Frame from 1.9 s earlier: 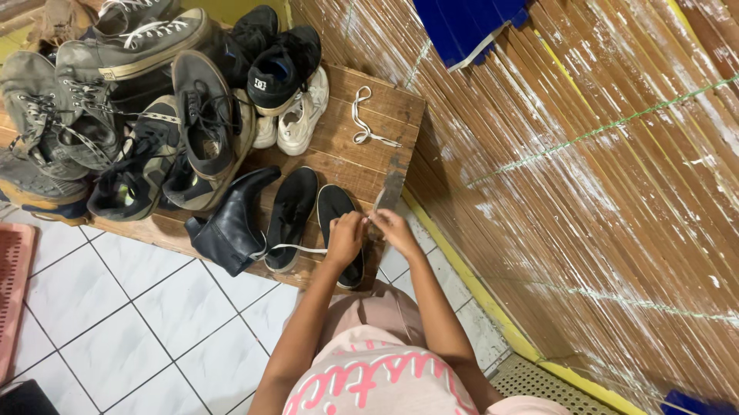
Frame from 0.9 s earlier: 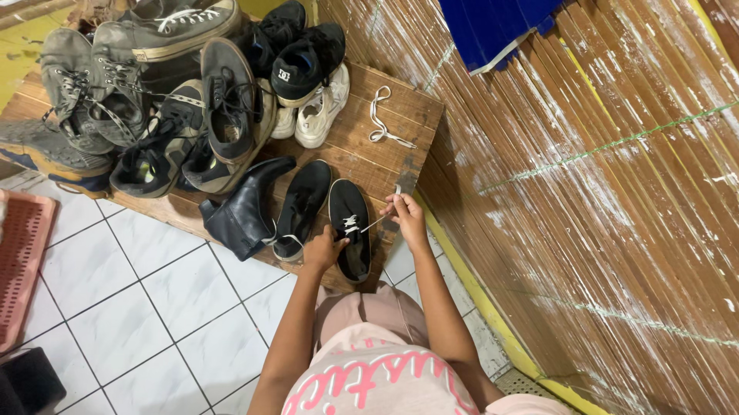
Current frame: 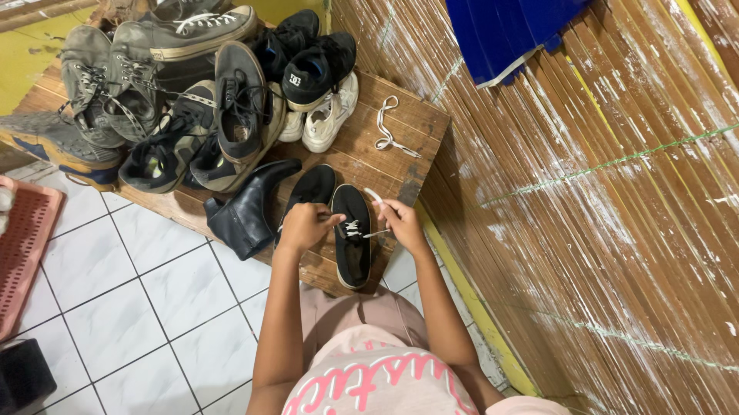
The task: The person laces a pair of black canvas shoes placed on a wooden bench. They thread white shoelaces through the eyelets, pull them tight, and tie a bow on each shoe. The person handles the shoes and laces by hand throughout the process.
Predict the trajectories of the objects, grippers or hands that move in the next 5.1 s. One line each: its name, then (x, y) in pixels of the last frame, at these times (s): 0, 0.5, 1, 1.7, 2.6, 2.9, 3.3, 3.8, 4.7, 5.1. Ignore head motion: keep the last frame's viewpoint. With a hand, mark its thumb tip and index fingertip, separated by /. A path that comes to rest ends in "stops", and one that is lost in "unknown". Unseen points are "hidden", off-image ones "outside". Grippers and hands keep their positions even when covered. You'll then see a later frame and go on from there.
white shoelace: (353, 231) (356, 229) (359, 224) (363, 224) (358, 210) (353, 227) (353, 233) (353, 234) (350, 226) (352, 236)
left hand: (344, 217)/(328, 219) (371, 204)/(359, 204) (371, 194)/(365, 182) (367, 211)/(368, 200) (327, 194)/(336, 197) (291, 205)/(295, 210) (264, 211)/(270, 216) (258, 216)/(263, 222) (313, 203)/(307, 192) (338, 242)/(346, 236)
right hand: (383, 206)/(375, 203) (359, 222)/(357, 217) (370, 200)/(368, 198) (375, 202)/(370, 196) (396, 193)/(392, 192) (433, 200)/(424, 201) (446, 203)/(439, 207) (445, 207)/(443, 206) (393, 195)/(382, 172) (365, 250)/(362, 239)

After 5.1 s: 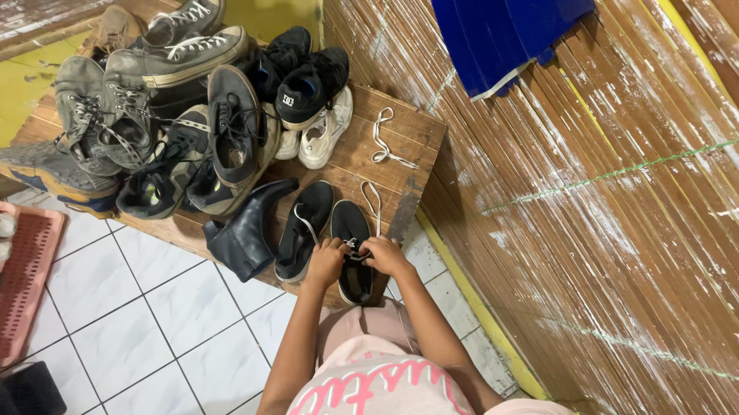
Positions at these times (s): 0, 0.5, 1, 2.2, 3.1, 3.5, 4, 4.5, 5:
left hand: (340, 258)/(347, 250) (333, 260)/(335, 250) (333, 262)/(333, 253) (342, 236)/(348, 237) (352, 236)/(354, 233) (355, 242)/(357, 237) (358, 238)/(353, 236) (358, 243)/(355, 241) (352, 238)/(354, 238)
right hand: (367, 264)/(364, 253) (365, 262)/(369, 257) (368, 260)/(373, 256) (370, 241)/(364, 229) (363, 233)/(371, 211) (364, 238)/(371, 221) (364, 241)/(358, 232) (365, 243)/(362, 243) (364, 248)/(361, 244)

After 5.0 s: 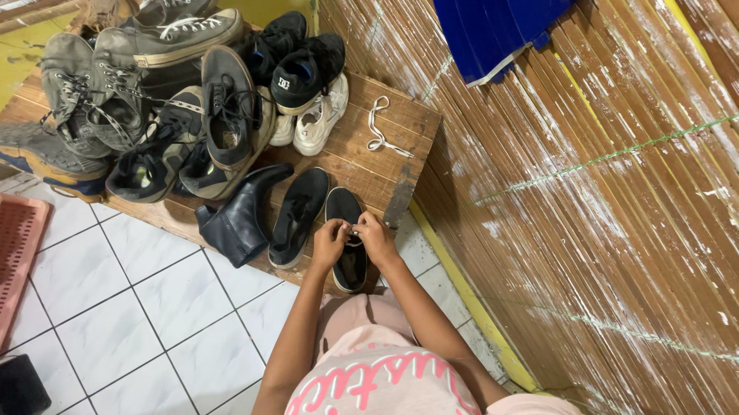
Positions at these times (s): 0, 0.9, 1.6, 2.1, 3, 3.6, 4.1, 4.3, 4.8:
left hand: (345, 224)/(347, 225) (322, 222)/(326, 224) (302, 228)/(304, 230) (315, 223)/(317, 228) (320, 230)/(318, 230) (321, 223)/(317, 218) (312, 232)/(315, 242) (314, 232)/(312, 226) (314, 252)/(308, 251)
right hand: (357, 234)/(354, 230) (369, 222)/(365, 219) (383, 217)/(381, 217) (382, 215)/(380, 216) (387, 212)/(385, 214) (389, 217)/(390, 216) (378, 228)/(371, 239) (375, 228)/(371, 231) (388, 221)/(381, 221)

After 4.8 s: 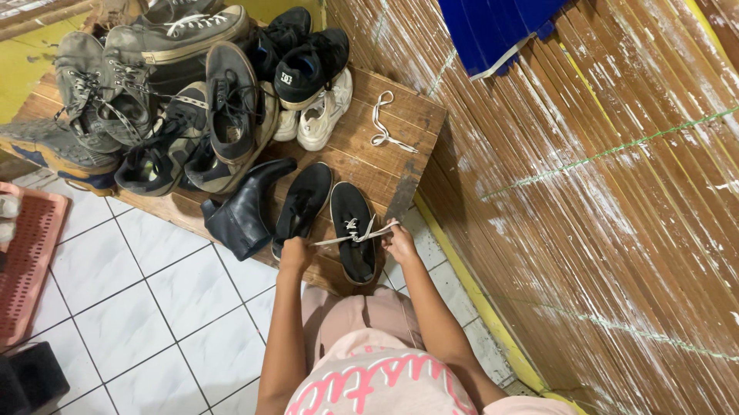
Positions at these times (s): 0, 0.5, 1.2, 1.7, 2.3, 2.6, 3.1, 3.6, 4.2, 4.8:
white shoelace: (356, 235) (356, 231) (358, 226) (363, 224) (361, 229) (366, 221) (365, 223) (357, 226) (356, 222) (356, 231)
left hand: (316, 247)/(310, 246) (325, 212)/(329, 223) (353, 221)/(360, 211) (366, 219)/(363, 213) (360, 213)/(357, 216) (365, 224)/(366, 216) (360, 225)/(359, 215) (348, 220)/(351, 214) (340, 220)/(344, 219) (329, 225)/(328, 225)
right hand: (390, 216)/(384, 217) (387, 214)/(377, 217) (363, 217)/(359, 207) (366, 217)/(363, 217) (367, 220)/(361, 218) (374, 214)/(370, 213) (374, 215)/(370, 212) (363, 223)/(362, 216) (378, 214)/(385, 217) (392, 213)/(399, 220)

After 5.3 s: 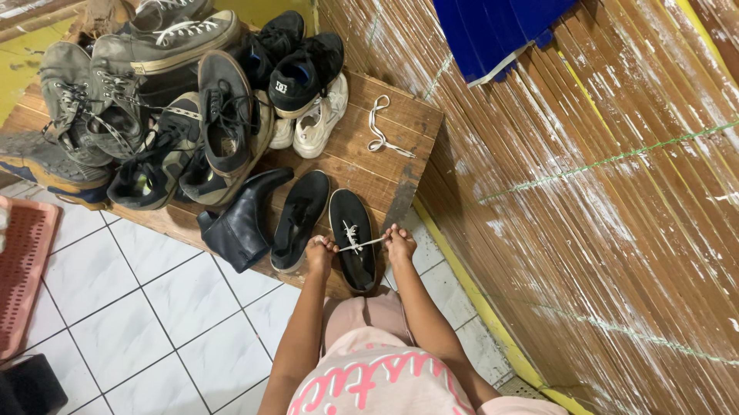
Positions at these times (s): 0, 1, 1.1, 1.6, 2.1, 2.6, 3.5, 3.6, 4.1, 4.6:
black canvas shoe: (353, 240) (351, 237) (351, 238) (353, 237) (353, 236) (353, 236) (359, 223) (359, 222) (354, 223) (346, 230)
white shoelace: (356, 242) (350, 239) (350, 240) (358, 229) (358, 229) (358, 229) (358, 229) (358, 229) (359, 218) (353, 209)
left hand: (321, 232)/(323, 235) (354, 256)/(335, 250) (358, 262)/(337, 249) (351, 260)/(344, 243) (354, 261)/(355, 253) (356, 262)/(358, 254) (345, 238)/(343, 224) (347, 236)/(345, 222) (352, 195)/(351, 181) (349, 188)/(352, 181)
right hand: (392, 219)/(401, 229) (365, 249)/(364, 250) (359, 255)/(358, 254) (368, 275)/(358, 276) (366, 269)/(369, 256) (367, 261)/(375, 261) (368, 247)/(374, 247) (368, 247)/(373, 246) (370, 204)/(371, 201) (367, 175)/(359, 162)

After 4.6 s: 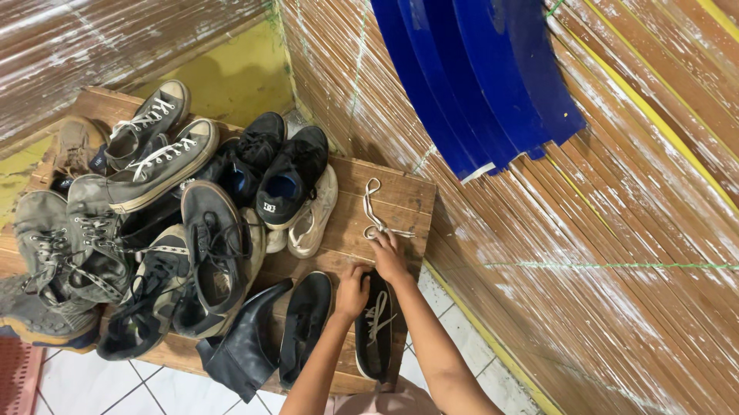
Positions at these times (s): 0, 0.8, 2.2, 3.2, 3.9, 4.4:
white shoelace: (376, 217) (365, 277) (381, 354) (363, 310) (372, 292) (374, 289)
left hand: (367, 277)/(368, 269) (352, 282)/(351, 277) (355, 373)/(351, 369) (313, 318)/(317, 315) (326, 317)/(329, 312) (329, 319)/(329, 313)
right hand: (379, 250)/(369, 238) (381, 265)/(379, 255) (380, 353)/(379, 334) (340, 318)/(345, 313) (346, 303)/(351, 301) (343, 308)/(345, 304)

